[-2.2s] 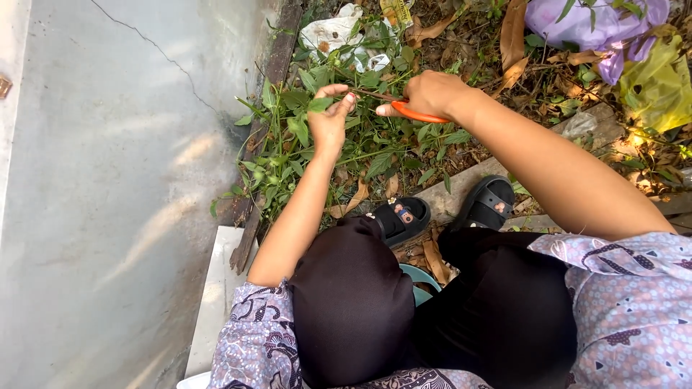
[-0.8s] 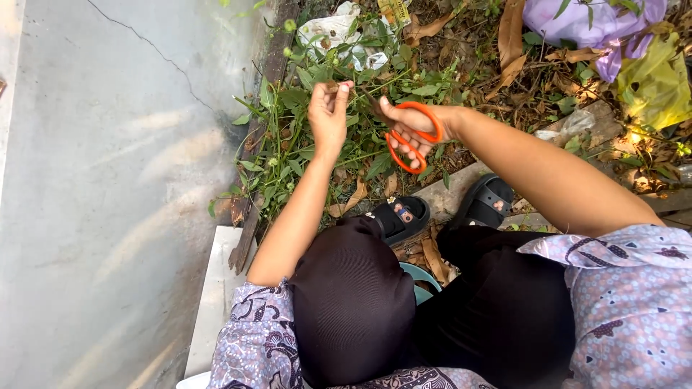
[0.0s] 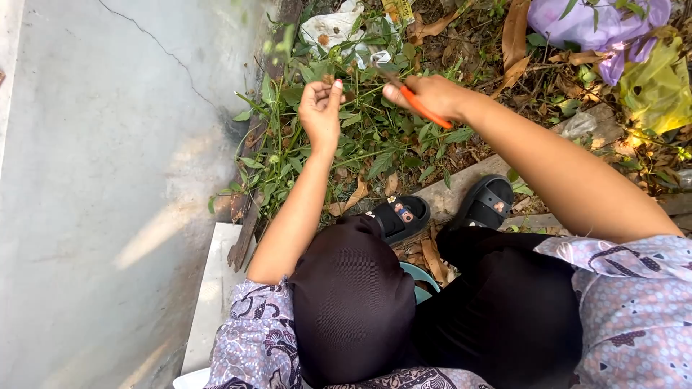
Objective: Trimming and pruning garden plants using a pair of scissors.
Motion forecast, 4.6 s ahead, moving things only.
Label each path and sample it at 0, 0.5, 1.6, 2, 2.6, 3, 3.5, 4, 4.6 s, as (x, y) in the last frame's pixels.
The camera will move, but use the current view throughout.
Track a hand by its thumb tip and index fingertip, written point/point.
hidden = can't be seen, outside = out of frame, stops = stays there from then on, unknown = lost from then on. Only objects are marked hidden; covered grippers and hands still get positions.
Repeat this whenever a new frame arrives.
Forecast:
orange-handled scissors: (408, 94) (391, 114) (400, 109) (413, 87) (441, 119) (431, 117) (426, 113) (429, 113) (427, 127)
leafy plant sprig with flower buds: (314, 73) (311, 98) (310, 98) (326, 86) (382, 57) (372, 56) (365, 67) (355, 67) (339, 74)
left hand: (338, 83)/(332, 87) (332, 82)/(333, 92) (348, 88)/(343, 90) (356, 86)/(355, 87) (397, 81)/(390, 47) (395, 85)/(378, 63) (386, 87)/(382, 77) (386, 90)/(375, 79) (365, 80)/(356, 82)
right hand: (385, 86)/(411, 109) (369, 118)/(410, 105) (380, 113)/(419, 104) (391, 84)/(427, 107) (413, 126)/(465, 119) (406, 119)/(452, 128) (405, 108)/(439, 144) (410, 109)/(434, 141) (402, 133)/(448, 138)

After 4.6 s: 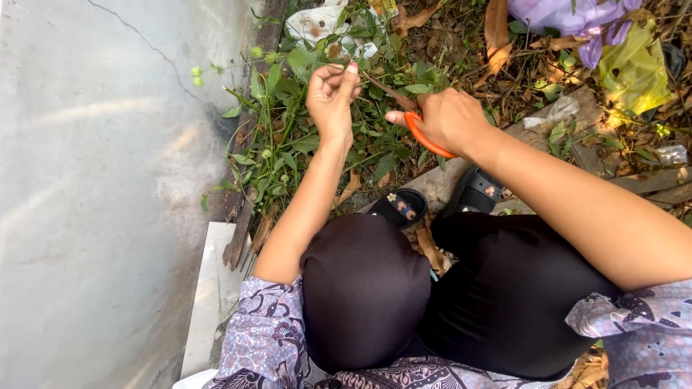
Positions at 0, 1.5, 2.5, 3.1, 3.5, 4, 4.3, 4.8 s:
orange-handled scissors: (412, 115) (417, 103) (394, 83) (356, 106) (334, 90) (348, 69) (416, 60) (470, 154)
leafy plant sprig with flower buds: (322, 63) (348, 57) (315, 56) (309, 33) (313, 49) (315, 56) hidden hidden
left hand: (349, 69)/(340, 71) (360, 73)/(361, 61) (322, 62)/(312, 61) (300, 32)/(296, 21) (311, 60)/(304, 53) (318, 64)/(311, 55) (361, 123)/(365, 109) (427, 164)/(423, 151)
right hand: (388, 121)/(433, 125) (393, 103)/(435, 100) (374, 78)/(412, 104) (350, 86)/(369, 136) (327, 60)/(337, 117) (336, 50)/(351, 99) (407, 39)/(401, 85) (449, 146)/(483, 173)

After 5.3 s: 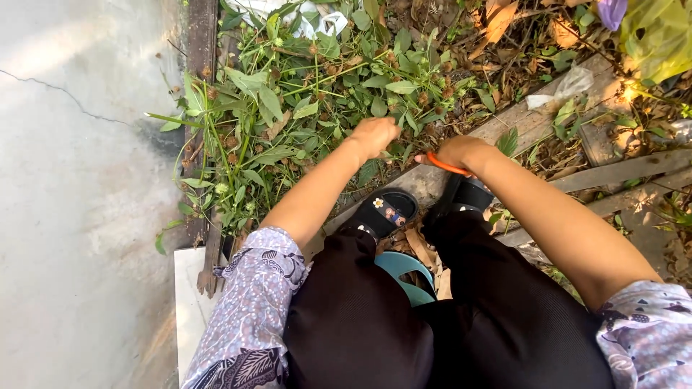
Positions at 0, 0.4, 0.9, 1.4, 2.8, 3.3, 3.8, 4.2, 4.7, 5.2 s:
orange-handled scissors: (434, 158) (451, 152) (431, 163) (410, 167) (420, 137) (409, 167) (402, 164) (409, 155) (427, 163) (424, 137)
left hand: (379, 151)/(390, 138) (389, 144)/(412, 136) (380, 137)/(384, 129) (386, 135)/(384, 129) (356, 123)/(366, 115) (364, 137)/(363, 135) (376, 143)/(375, 141) (377, 120)/(378, 116) (407, 116)/(400, 113) (397, 120)/(391, 119)
right hand: (413, 158)/(458, 174) (433, 149)/(469, 152) (412, 165)/(448, 181) (411, 140)/(401, 187) (413, 120)/(413, 158) (398, 152)/(402, 187) (394, 138)/(398, 181) (403, 134)/(406, 172) (424, 143)/(415, 182) (414, 120)/(427, 154)

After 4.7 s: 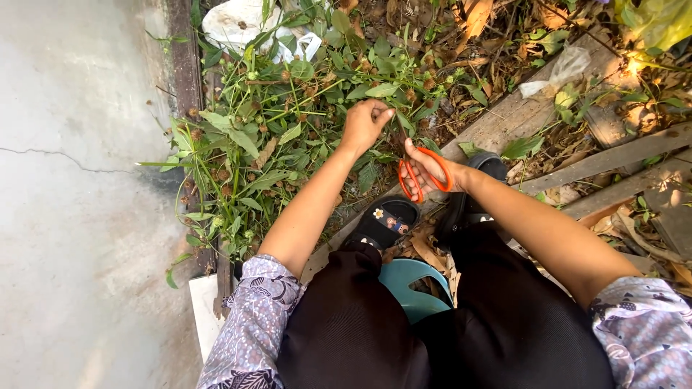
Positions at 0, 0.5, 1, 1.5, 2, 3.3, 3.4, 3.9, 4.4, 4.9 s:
orange-handled scissors: (415, 158) (411, 132) (415, 142) (416, 143) (406, 141) (387, 132) (387, 131) (386, 135) (369, 137) (346, 136)
left hand: (392, 112)/(385, 109) (383, 116)/(377, 116) (377, 107)/(370, 85) (384, 94)/(376, 93) (370, 109)/(369, 110) (347, 130)/(337, 123) (335, 108)/(328, 107) (286, 98)/(282, 81) (292, 91)/(289, 86) (286, 114)/(286, 112)
right hand: (410, 138)/(406, 178) (398, 115)/(415, 149) (402, 125)/(418, 159) (403, 126)/(418, 160) (391, 130)/(408, 161) (369, 127)/(385, 141) (371, 125)/(386, 145) (368, 128)/(384, 143) (352, 133)/(366, 148) (327, 133)/(355, 155)

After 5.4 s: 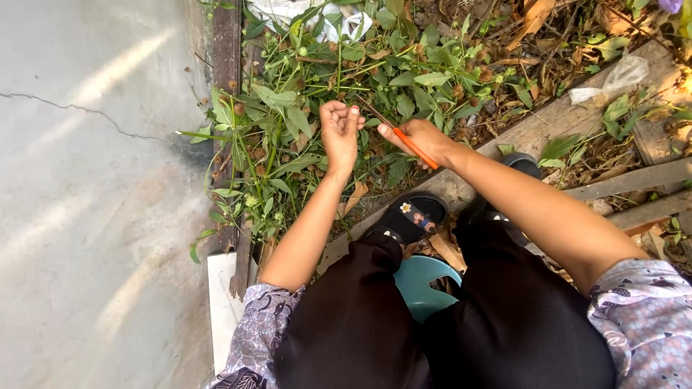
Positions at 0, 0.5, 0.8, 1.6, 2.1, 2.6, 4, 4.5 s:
orange-handled scissors: (398, 132) (419, 128) (425, 129) (426, 132) (432, 129) (443, 108) (403, 136) (417, 123)
long green plant stem: (362, 71) (362, 71) (359, 67) (382, 106) (379, 107) (380, 107) (368, 95) (368, 95)
left hand: (355, 108)/(346, 106) (347, 88)/(338, 83) (350, 89)/(333, 72) (387, 115)/(372, 100) (376, 98)/(362, 81) (378, 99)/(372, 91) (385, 116)/(378, 111) (359, 88)/(370, 81)
right hand: (381, 130)/(408, 154) (403, 119)/(423, 147) (409, 122)/(424, 145) (410, 127)/(425, 148) (416, 123)/(429, 146) (426, 97)/(425, 108) (397, 112)/(401, 155) (418, 102)/(410, 145)

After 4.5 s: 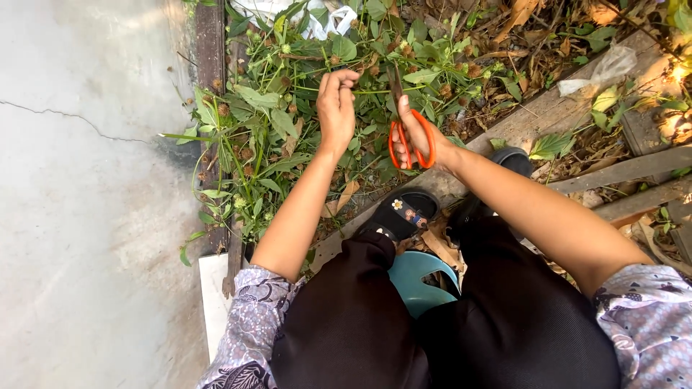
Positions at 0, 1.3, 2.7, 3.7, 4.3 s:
orange-handled scissors: (404, 119) (386, 138) (430, 108) (418, 115) (418, 105)
left hand: (345, 85)/(355, 77) (345, 93)/(342, 95) (385, 97)/(382, 90) (393, 56)/(391, 46) (394, 76)/(392, 63)
right hand: (405, 97)/(399, 140) (381, 118)/(385, 161) (416, 99)/(415, 126) (410, 110)/(409, 143) (412, 91)/(415, 131)

